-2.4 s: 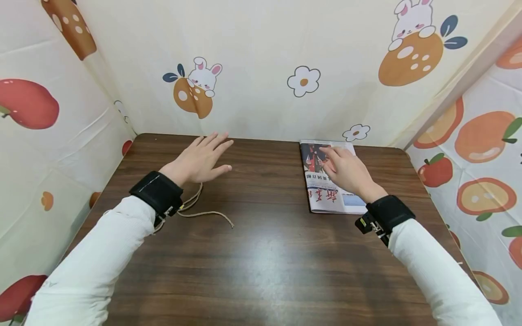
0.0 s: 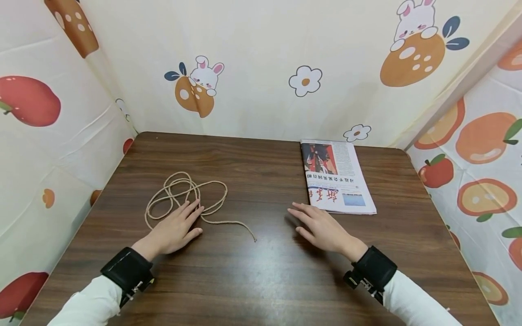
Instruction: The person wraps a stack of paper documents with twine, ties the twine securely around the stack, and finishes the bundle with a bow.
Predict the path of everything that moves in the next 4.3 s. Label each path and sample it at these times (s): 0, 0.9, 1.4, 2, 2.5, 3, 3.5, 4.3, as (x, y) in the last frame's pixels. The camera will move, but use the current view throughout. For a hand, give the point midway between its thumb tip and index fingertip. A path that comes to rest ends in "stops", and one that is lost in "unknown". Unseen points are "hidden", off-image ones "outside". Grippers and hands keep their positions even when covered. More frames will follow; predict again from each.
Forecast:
beige twine: (192, 191) (231, 194) (248, 196) (252, 196) (264, 198) (270, 204) (265, 213) (266, 206)
left hand: (200, 220) (244, 225) unknown
right hand: (293, 221) (281, 232) (274, 249) (293, 240) (315, 236) (334, 236) (337, 236) (311, 223)

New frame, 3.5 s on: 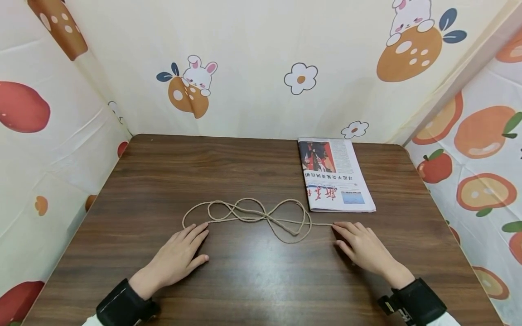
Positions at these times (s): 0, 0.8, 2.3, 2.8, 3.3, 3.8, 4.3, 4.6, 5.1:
left hand: (207, 246) (243, 224) (229, 208) (208, 218) (203, 225) (223, 210) (246, 205) (250, 207) (236, 202)
right hand: (336, 235) (309, 223) (298, 206) (336, 209) (351, 218) (310, 207) (272, 204) (271, 207) (283, 201)

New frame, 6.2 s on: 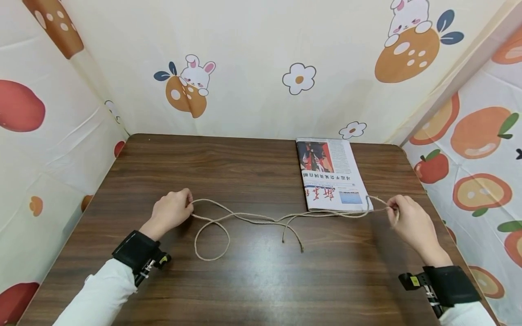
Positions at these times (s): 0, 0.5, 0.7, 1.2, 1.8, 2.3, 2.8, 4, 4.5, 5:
left hand: (189, 206) (158, 211) (146, 214) (138, 215) (180, 212) (215, 221) (219, 222) (150, 205) (147, 215) (163, 208)
right hand: (393, 210) (401, 213) (402, 216) (398, 226) (413, 221) (357, 213) (340, 218) (413, 199) (443, 199) (428, 198)

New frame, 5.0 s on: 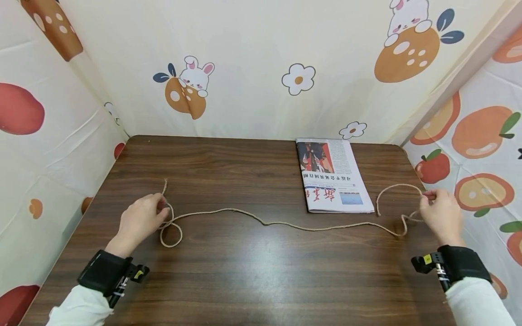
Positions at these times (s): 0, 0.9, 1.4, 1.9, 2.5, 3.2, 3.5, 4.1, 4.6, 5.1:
left hand: (163, 209) (181, 217) (179, 214) (178, 215) (188, 214) (254, 188) (273, 180) (295, 174) (301, 171) (302, 173)
right hand: (429, 198) (363, 224) (367, 220) (370, 218) (369, 213) (364, 178) (363, 175) (370, 179) unknown

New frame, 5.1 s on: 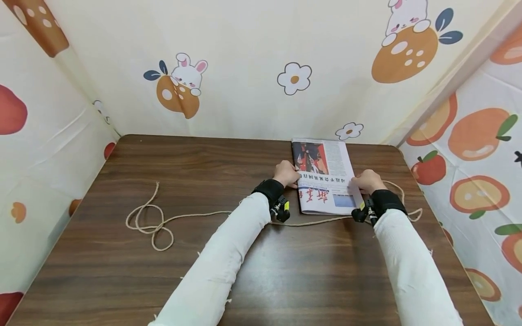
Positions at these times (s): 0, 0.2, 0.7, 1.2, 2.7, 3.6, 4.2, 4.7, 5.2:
stack of folded newspapers: (325, 176) (325, 175) (326, 176) (325, 172) (311, 176) (310, 176) (305, 172) (287, 183) (272, 208)
left hand: (297, 174) (297, 175) (297, 172) (296, 166) (282, 170) (280, 173) (273, 169) (251, 181) (234, 208)
right hand: (356, 182) (357, 184) (355, 184) (353, 179) (339, 181) (336, 180) (330, 176) (318, 187) (307, 212)

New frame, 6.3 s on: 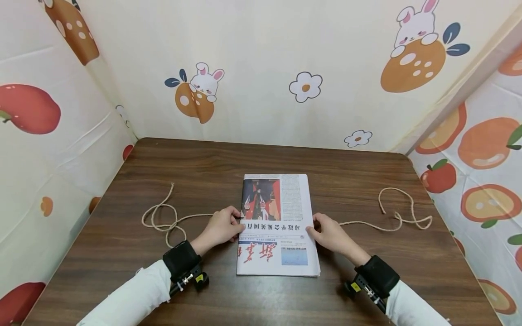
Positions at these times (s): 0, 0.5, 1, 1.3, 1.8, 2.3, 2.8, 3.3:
beige twine: (204, 215) (204, 215) (204, 215) (230, 212) (231, 211) (231, 210) (242, 194) (270, 210)
left hand: (241, 224) (220, 224) (171, 221) (149, 222) (153, 219) (189, 202) (234, 204) (268, 215)
right hand: (310, 228) (314, 226) (318, 230) (315, 232) (310, 235) (293, 230) (279, 220) (271, 213)

